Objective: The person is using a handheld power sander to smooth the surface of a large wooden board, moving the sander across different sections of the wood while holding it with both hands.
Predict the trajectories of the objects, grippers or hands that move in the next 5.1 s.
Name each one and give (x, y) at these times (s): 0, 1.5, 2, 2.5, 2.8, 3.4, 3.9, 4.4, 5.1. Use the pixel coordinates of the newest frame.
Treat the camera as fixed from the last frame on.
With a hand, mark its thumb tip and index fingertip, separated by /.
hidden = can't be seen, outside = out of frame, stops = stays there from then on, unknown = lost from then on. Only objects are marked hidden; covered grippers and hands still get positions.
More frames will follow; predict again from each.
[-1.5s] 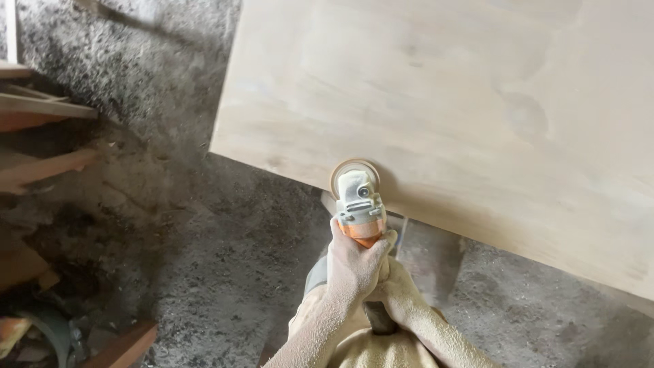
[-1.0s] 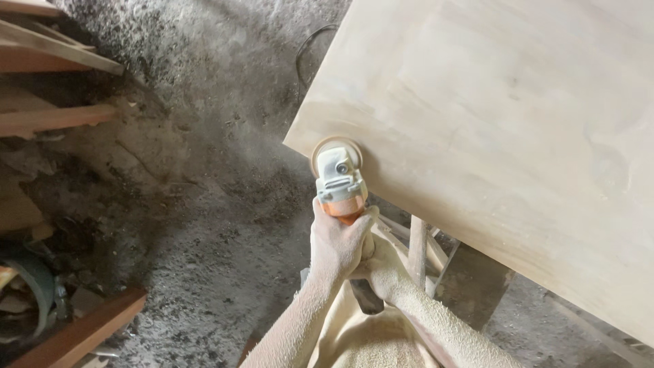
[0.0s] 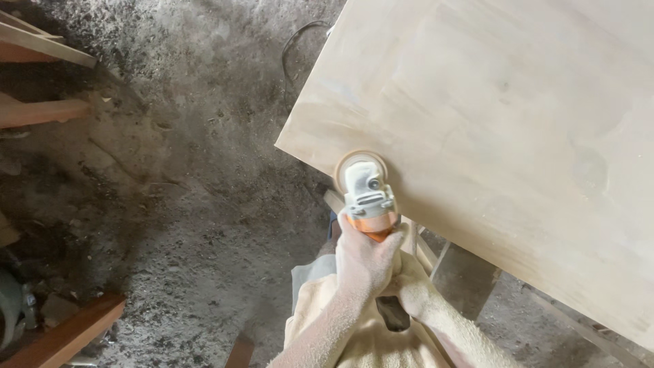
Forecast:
orange and grey power sander: (373, 218) (332, 192) (395, 219) (387, 219) (369, 201) (440, 230) (468, 240) (454, 227) (409, 207)
left hand: (401, 227)/(361, 210) (364, 205)/(327, 190) (424, 235)/(384, 212) (412, 235)/(384, 211) (401, 220)/(370, 196) (476, 251)/(442, 222) (508, 265)/(472, 234) (492, 251)/(457, 222) (440, 226)/(405, 200)
right hand: (368, 280)/(369, 254) (338, 265)/(338, 246) (381, 288)/(378, 257) (372, 288)/(369, 263) (358, 275)/(357, 247) (403, 287)/(404, 265) (429, 294)/(430, 272) (417, 283)/(419, 263) (382, 272)/(385, 243)

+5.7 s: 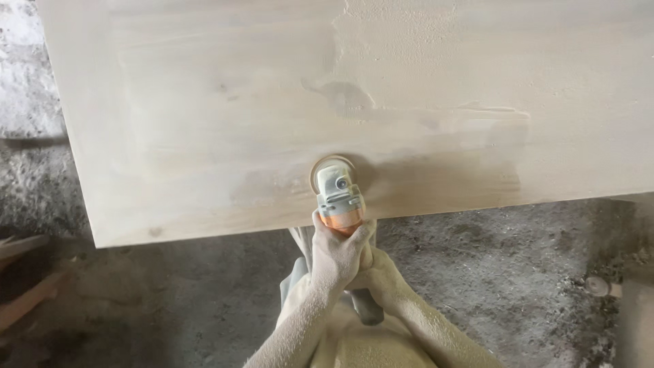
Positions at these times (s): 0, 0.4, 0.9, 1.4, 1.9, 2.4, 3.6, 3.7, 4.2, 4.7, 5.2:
orange and grey power sander: (342, 215) (383, 205) (393, 208) (375, 209) (351, 216) (367, 212) (412, 213) (408, 215) (376, 219) (342, 224) (371, 219)
left hand: (371, 222)/(339, 211) (411, 215)/(378, 203) (422, 219)/(385, 206) (401, 221)/(365, 210) (374, 225)/(340, 214) (392, 225)/(354, 210) (444, 228)/(402, 208) (439, 230)/(397, 210) (401, 230)/(364, 212) (367, 231)/(334, 220) (400, 231)/(362, 215)
right hand: (345, 283)/(341, 259) (375, 270)/(372, 247) (384, 271)/(382, 250) (374, 276)/(370, 254) (354, 279)/(349, 262) (369, 280)/(365, 261) (397, 277)/(396, 260) (394, 278)/(393, 260) (370, 283)/(366, 262) (343, 291)/(342, 265) (363, 286)/(363, 262)

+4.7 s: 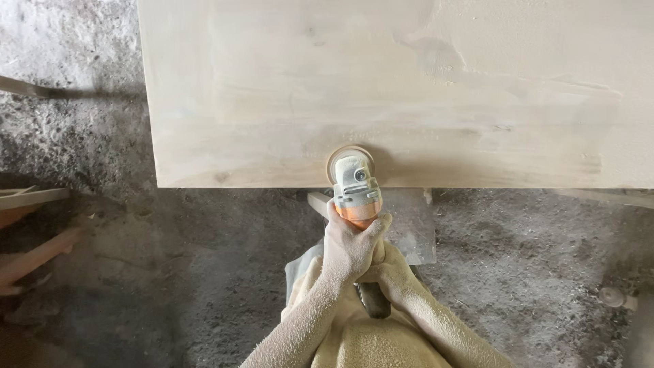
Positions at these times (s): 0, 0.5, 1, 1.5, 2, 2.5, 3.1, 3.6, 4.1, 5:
orange and grey power sander: (359, 208) (389, 205) (437, 196) (414, 185) (369, 182) (328, 180) (377, 182) (453, 181) (461, 171) (369, 179)
left hand: (387, 216)/(351, 203) (421, 218)/(381, 200) (474, 211)/(430, 192) (449, 194)/(411, 181) (397, 191)/(365, 179) (356, 187)/(324, 179) (406, 191)/(371, 177) (488, 198)/(443, 177) (500, 187)/(453, 172) (393, 191)/(360, 180)
right hand: (354, 276)/(354, 250) (376, 272)/(376, 248) (412, 261)/(413, 242) (402, 251)/(400, 232) (362, 250)/(362, 231) (331, 251)/(330, 230) (362, 248)/(363, 230) (424, 244)/(422, 224) (435, 236)/(431, 219) (358, 247)/(359, 231)

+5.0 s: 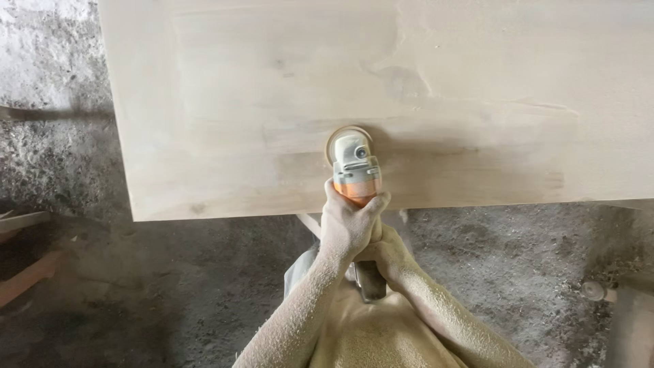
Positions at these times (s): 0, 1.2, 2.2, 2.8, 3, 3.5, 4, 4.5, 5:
orange and grey power sander: (358, 185) (410, 202) (377, 199) (300, 208) (306, 205) (370, 197) (436, 191) (447, 201) (407, 210)
left hand: (383, 196)/(349, 186) (443, 216)/(398, 196) (406, 209)/(370, 199) (327, 213)/(295, 206) (331, 213)/(300, 204) (399, 209)/(361, 193) (474, 207)/(427, 187) (481, 218)/(440, 196) (436, 225)/(398, 206)
right hand: (351, 254)/(350, 237) (399, 269)/(396, 246) (374, 267)/(370, 246) (313, 274)/(310, 256) (314, 264)/(310, 253) (363, 263)/(360, 244) (414, 254)/(411, 234) (424, 265)/(422, 243) (394, 276)/(391, 254)

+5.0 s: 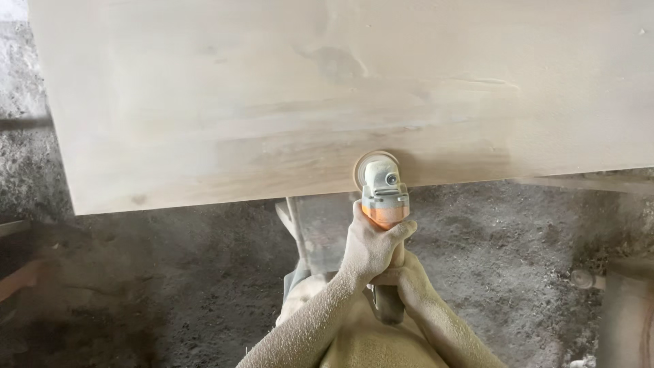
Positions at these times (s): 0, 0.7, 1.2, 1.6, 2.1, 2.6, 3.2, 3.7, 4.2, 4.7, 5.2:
orange and grey power sander: (385, 210) (295, 216) (306, 213) (367, 215) (457, 187) (448, 165) (383, 165) (312, 161) (295, 152) (368, 165) (332, 149)
left hand: (411, 222)/(376, 206) (317, 226)/(292, 214) (329, 223)/(303, 209) (395, 227)/(365, 208) (489, 204)/(448, 184) (483, 178)/(444, 164) (411, 176)/(380, 165) (336, 172)/(311, 167) (319, 162)/(297, 156) (392, 174)/(363, 164) (360, 159)/(331, 153)
right hand: (374, 277)/(372, 255) (304, 286)/(301, 265) (310, 283)/(307, 263) (355, 285)/(354, 257) (431, 253)/(427, 233) (435, 235)/(426, 215) (378, 235)/(374, 217) (323, 234)/(317, 217) (308, 227)/(306, 213) (367, 237)/(363, 219) (340, 225)/(338, 207)

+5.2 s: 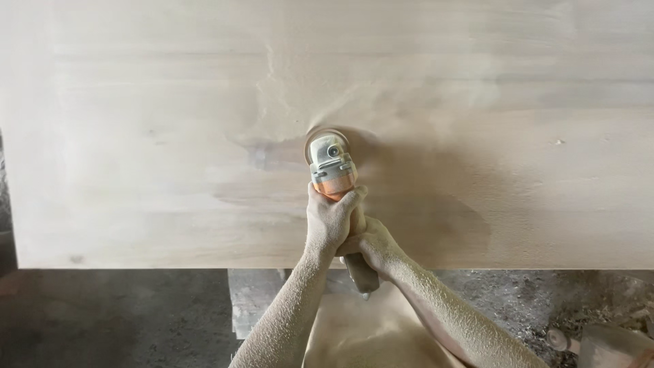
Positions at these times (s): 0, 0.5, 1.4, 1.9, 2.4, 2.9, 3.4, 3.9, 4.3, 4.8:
orange and grey power sander: (334, 181) (298, 195) (341, 181) (310, 166) (285, 172) (312, 155) (267, 91) (190, 54) (74, 39) (179, 36)
left hand: (361, 191)/(332, 185) (322, 201)/(298, 195) (364, 194)/(336, 182) (335, 178)/(309, 172) (311, 181)/(288, 174) (335, 171)/(308, 157) (294, 105)/(266, 98) (223, 67)/(195, 63) (119, 55)/(111, 49) (212, 60)/(180, 50)
right hand: (340, 253)/(337, 236) (305, 264)/(304, 244) (334, 253)/(334, 236) (313, 241)/(313, 228) (294, 245)/(292, 230) (305, 229)/(306, 217) (269, 175)/(271, 166) (203, 152)/(209, 144) (115, 148)/(124, 132) (191, 139)/(197, 133)

